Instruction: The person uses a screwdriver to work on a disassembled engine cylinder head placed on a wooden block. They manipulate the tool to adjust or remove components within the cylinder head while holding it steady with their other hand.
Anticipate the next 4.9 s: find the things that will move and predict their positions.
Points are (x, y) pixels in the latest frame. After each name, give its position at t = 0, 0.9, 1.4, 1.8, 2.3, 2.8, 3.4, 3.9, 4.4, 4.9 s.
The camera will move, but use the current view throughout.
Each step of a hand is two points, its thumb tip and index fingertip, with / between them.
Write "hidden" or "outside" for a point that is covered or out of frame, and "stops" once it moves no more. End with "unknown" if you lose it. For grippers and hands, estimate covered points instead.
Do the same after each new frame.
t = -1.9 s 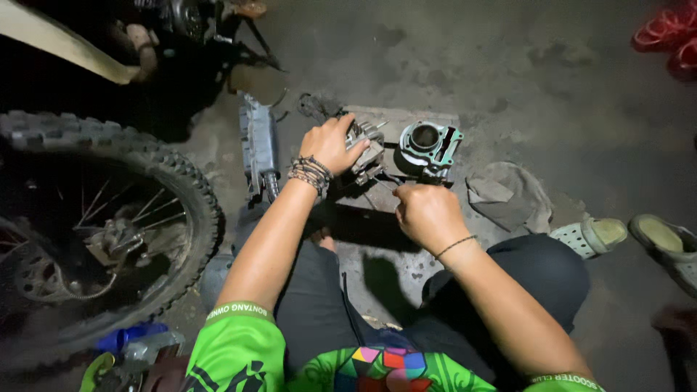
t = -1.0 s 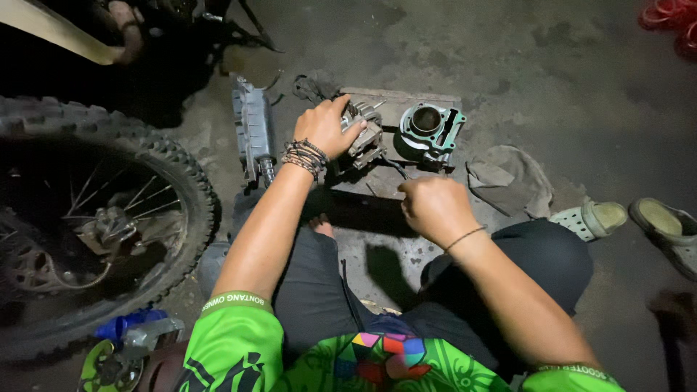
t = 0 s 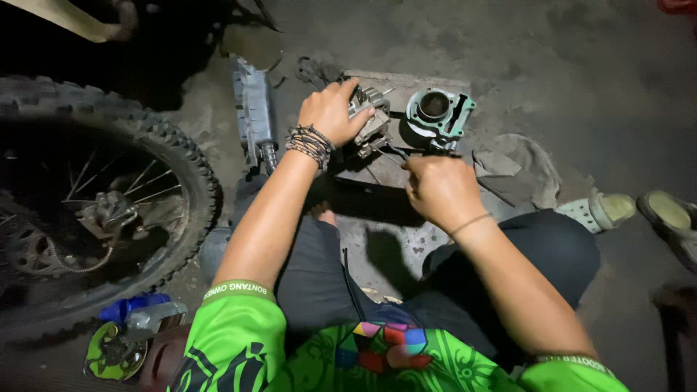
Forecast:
right hand: (413, 182)/(412, 177) (416, 181)/(411, 178) (409, 187)/(411, 184) (408, 188)/(410, 183) (412, 184)/(413, 182) (411, 187)/(415, 185) (412, 185)/(413, 187) (408, 190)/(411, 192) (409, 187)/(411, 188) (411, 189)/(416, 189)

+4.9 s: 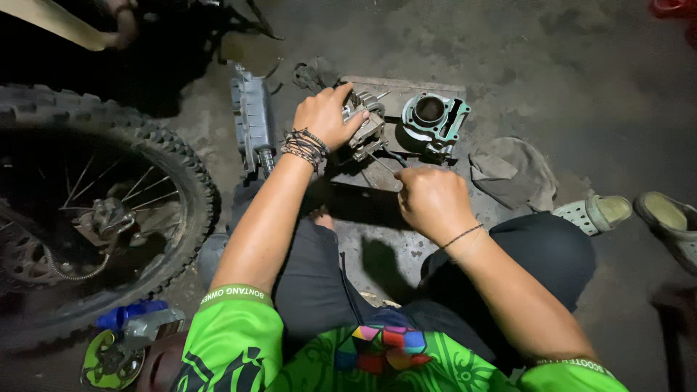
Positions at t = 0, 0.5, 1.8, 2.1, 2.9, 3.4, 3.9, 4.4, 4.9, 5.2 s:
right hand: (407, 193)/(411, 192) (402, 190)/(407, 187) (420, 187)/(409, 179) (416, 188)/(406, 176) (409, 186)/(412, 184) (410, 184)/(401, 175) (408, 194)/(398, 181) (413, 188)/(402, 178) (411, 187)/(404, 177) (406, 184)/(400, 172)

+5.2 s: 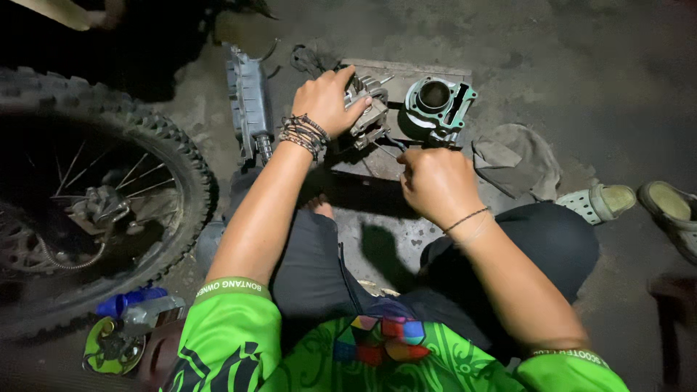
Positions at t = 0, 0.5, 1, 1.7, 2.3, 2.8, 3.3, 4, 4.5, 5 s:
metal engine cylinder head: (365, 110) (363, 108) (350, 107) (339, 105) (325, 105) (325, 105) (324, 106) (327, 106) (329, 107) (334, 106)
screwdriver with dark handle: (400, 159) (400, 159) (415, 148) (409, 152) (407, 155) (405, 159) (403, 160) (397, 160) stops
left hand: (368, 97)/(351, 66) (367, 97)/(350, 67) (347, 80)/(330, 65) (325, 78)/(317, 77) (305, 83)/(296, 99) (297, 100)/(305, 80) (294, 97)/(301, 79) (312, 75)/(312, 91) (312, 78)/(310, 96) (317, 76)/(317, 81)
right hand: (410, 174)/(404, 162) (412, 176)/(417, 173) (425, 160)/(413, 144) (418, 164)/(410, 146) (413, 172)/(406, 153) (410, 174)/(404, 158) (407, 173)/(402, 157) (404, 177)/(399, 161) stops

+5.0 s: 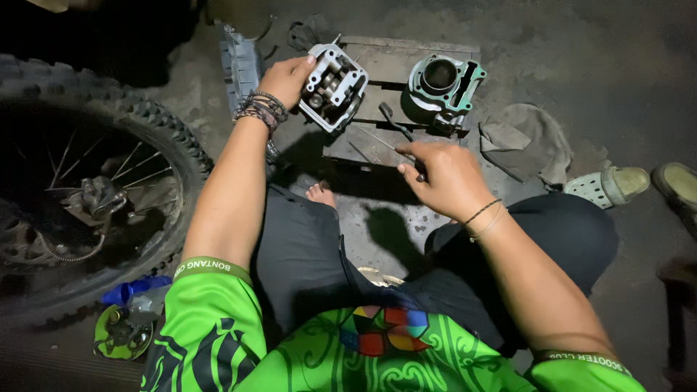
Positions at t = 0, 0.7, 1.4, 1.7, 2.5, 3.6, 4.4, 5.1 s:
metal engine cylinder head: (332, 88) (343, 95) (350, 98) (349, 98) (350, 99) (350, 96) (350, 95) (351, 108)
screwdriver with dark handle: (400, 151) (417, 134) (422, 146) (421, 144) (416, 139) (418, 143) (430, 147) (419, 155)
left hand: (313, 56)/(314, 61) (338, 69)/(334, 47) (355, 76)/(345, 50) (355, 76)/(345, 51) (358, 84)/(339, 59) (360, 79)/(339, 56) (358, 80)/(339, 59) (355, 98)/(346, 61)
right hand: (405, 167)/(399, 148) (424, 146)/(420, 134) (433, 151)/(424, 150) (431, 150)/(422, 148) (423, 149)/(420, 144) (424, 151)/(422, 147) (437, 153)/(432, 147) (428, 163)/(421, 158)

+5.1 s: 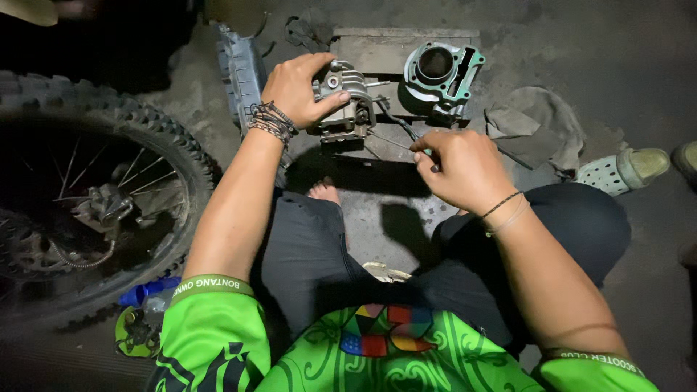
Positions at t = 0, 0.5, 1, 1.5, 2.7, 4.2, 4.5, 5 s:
screwdriver with dark handle: (414, 150) (410, 154) (405, 154) (404, 152) stops
left hand: (347, 94)/(336, 56) (348, 92)/(336, 56) (348, 92)/(335, 55) (349, 88)/(337, 55) (344, 76)/(332, 56) stops
right hand: (424, 158)/(416, 153) (422, 159)/(411, 157) (415, 163)/(410, 159) (420, 166)/(419, 165) (416, 177)/(420, 171) stops

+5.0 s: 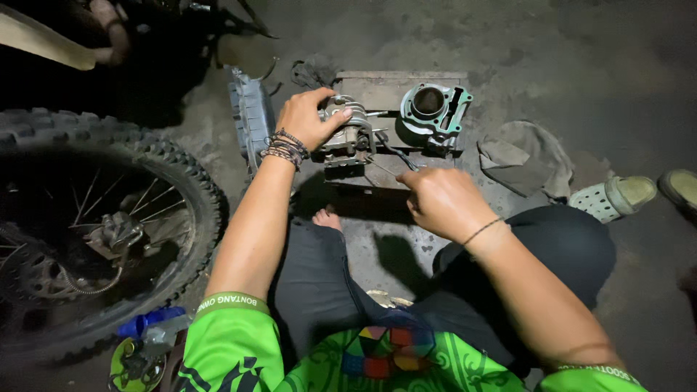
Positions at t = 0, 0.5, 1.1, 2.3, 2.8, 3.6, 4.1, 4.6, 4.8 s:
right hand: (410, 203)/(416, 195) (413, 200)/(419, 195) (416, 201)/(420, 194) (412, 208)/(413, 200) (425, 192)/(428, 190) (419, 193)/(423, 190) (417, 194)/(422, 190) (412, 203)/(419, 198) (424, 192)/(430, 192)

